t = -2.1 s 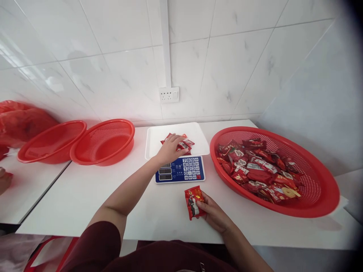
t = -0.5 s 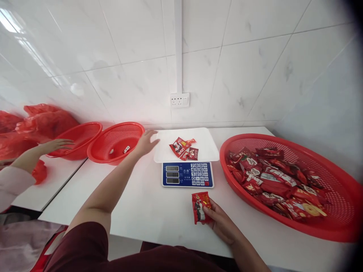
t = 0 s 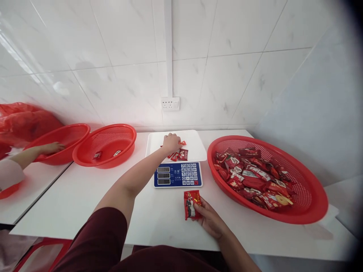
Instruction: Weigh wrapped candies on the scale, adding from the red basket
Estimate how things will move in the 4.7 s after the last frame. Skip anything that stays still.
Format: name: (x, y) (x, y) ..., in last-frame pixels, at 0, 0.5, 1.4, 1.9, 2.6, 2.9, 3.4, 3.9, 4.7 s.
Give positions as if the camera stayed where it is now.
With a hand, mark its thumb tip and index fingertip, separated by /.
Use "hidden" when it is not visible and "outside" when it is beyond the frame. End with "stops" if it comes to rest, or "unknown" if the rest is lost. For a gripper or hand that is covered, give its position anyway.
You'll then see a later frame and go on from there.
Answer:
red LOVE snack packet: (169, 146) (169, 146) (169, 146) (169, 146) (169, 146) (169, 146) (169, 146) (170, 150) (171, 193)
small orange-red candy: (183, 143) (186, 152) (186, 153) (186, 153) (192, 150) (154, 132) (136, 139) (121, 145) (121, 145)
left hand: (182, 144)/(180, 143) (188, 156)/(184, 149) (180, 157)/(181, 154) (177, 147)/(182, 142) (189, 154)/(193, 151) (153, 137)/(155, 134) (145, 138)/(144, 137) (169, 150)/(164, 148) (164, 181)/(168, 180)

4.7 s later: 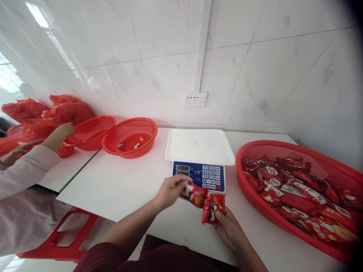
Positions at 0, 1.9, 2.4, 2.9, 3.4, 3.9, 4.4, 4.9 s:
red LOVE snack packet: (194, 194) (126, 146) stops
dark red packet with white emblem: hidden hidden hidden (319, 152) (314, 148) (218, 184) (214, 181) (203, 143)
red packet with gold character: hidden hidden hidden hidden hidden hidden (222, 176) (212, 137)
left hand: (184, 179)/(188, 179) (210, 211)/(212, 212) (210, 211)/(213, 213) (209, 211)/(213, 213) (213, 212)/(215, 211) (207, 176)/(215, 176) (200, 179)/(203, 173) (203, 199)/(205, 192)
right hand: (214, 210)/(209, 202) (274, 168)/(282, 159) (277, 169)/(280, 165) (308, 152)/(300, 144) (304, 152)/(299, 143) (209, 188)/(204, 176) (211, 176)/(209, 169) (204, 137)/(205, 139)

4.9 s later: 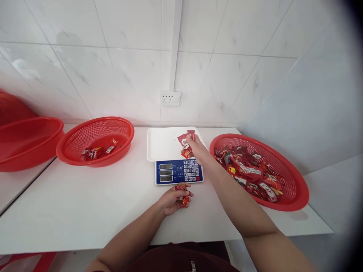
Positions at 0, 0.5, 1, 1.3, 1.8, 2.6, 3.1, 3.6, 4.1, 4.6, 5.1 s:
dark red packet with white emblem: (184, 141) (162, 151) stops
red packet with gold character: (191, 134) (184, 136) (181, 145) stops
small orange-red candy: (186, 153) (187, 148) (188, 144) (189, 139) stops
shiny red and gold candy: (185, 201) (187, 204) (187, 205) (187, 203) (190, 204) (188, 203) (192, 204) (197, 201) (205, 199) (201, 200) (202, 202)
small maroon and gold candy: hidden hidden hidden hidden hidden hidden (184, 198) (184, 201) (184, 198) (178, 161) (188, 154)
small red candy with gold print: (180, 188) (183, 191) (184, 191) (183, 190) (185, 190) (183, 189) (185, 189) (184, 189) (187, 188) (181, 159) (182, 153)
left hand: (190, 193)/(189, 186) (192, 197)/(192, 190) (192, 197)/(192, 191) (191, 195)/(190, 188) (195, 195)/(193, 190) (192, 194)/(192, 189) (191, 195)/(193, 187) (189, 191)/(194, 186) (184, 180)/(195, 184) (187, 161)/(184, 155) (178, 156)/(178, 143)
right hand: (185, 135)/(185, 137) (178, 138)/(184, 130) (193, 143)/(194, 133) (193, 140)/(193, 130) (245, 176)/(240, 162) (192, 144)/(192, 132) (199, 198)/(192, 193) (194, 204)/(189, 198) (205, 190)/(201, 192) (195, 199)/(194, 197) (196, 202)/(194, 199)

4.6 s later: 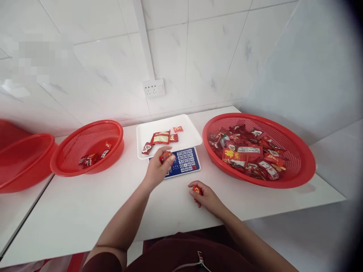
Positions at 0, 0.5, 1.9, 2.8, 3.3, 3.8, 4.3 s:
small maroon and gold candy: (165, 156) (178, 146) (178, 146) (178, 146) (178, 146) (179, 146) (169, 146)
small red candy with gold print: (168, 154) (172, 146) (171, 148) (161, 145) (141, 153) hidden hidden
left hand: (174, 155)/(172, 149) (169, 150)/(167, 136) (173, 153)/(172, 150) (163, 147)/(163, 147) (138, 152)/(135, 152) (180, 158)/(180, 152) (164, 151)/(165, 149)

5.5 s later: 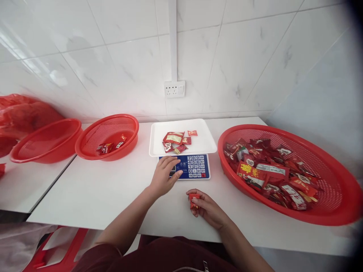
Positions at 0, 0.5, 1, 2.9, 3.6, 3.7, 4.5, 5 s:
shiny red and gold candy: (194, 206) (192, 205) (194, 203) (193, 202) (193, 198) (192, 199) (193, 204) (191, 205)
small red candy with gold print: (194, 197) (193, 197) (194, 196) (195, 196) (196, 195) (196, 196) (185, 191) (190, 196)
left hand: (182, 170)/(182, 162) (181, 167)/(181, 159) (182, 143)/(180, 131) unknown
right hand: (193, 197)/(188, 194) (191, 198)/(187, 196) (193, 195)/(188, 193) (193, 196)/(188, 192) (194, 195)/(188, 185) (194, 195)/(188, 185) (192, 197)/(193, 201) (191, 199)/(191, 206)

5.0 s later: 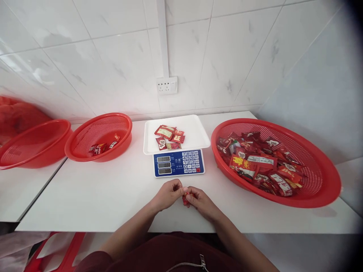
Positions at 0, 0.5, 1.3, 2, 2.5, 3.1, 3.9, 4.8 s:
small red candy with gold print: (185, 191) (186, 194) (189, 197) (187, 196) (188, 192) (187, 190) (187, 193) (186, 195)
left hand: (189, 188)/(181, 193) (191, 193)/(182, 197) (190, 191)/(185, 204) (189, 189)/(184, 200) (189, 188)/(185, 199) (189, 187)/(185, 195) (190, 189)/(184, 198) (188, 190)/(183, 199)

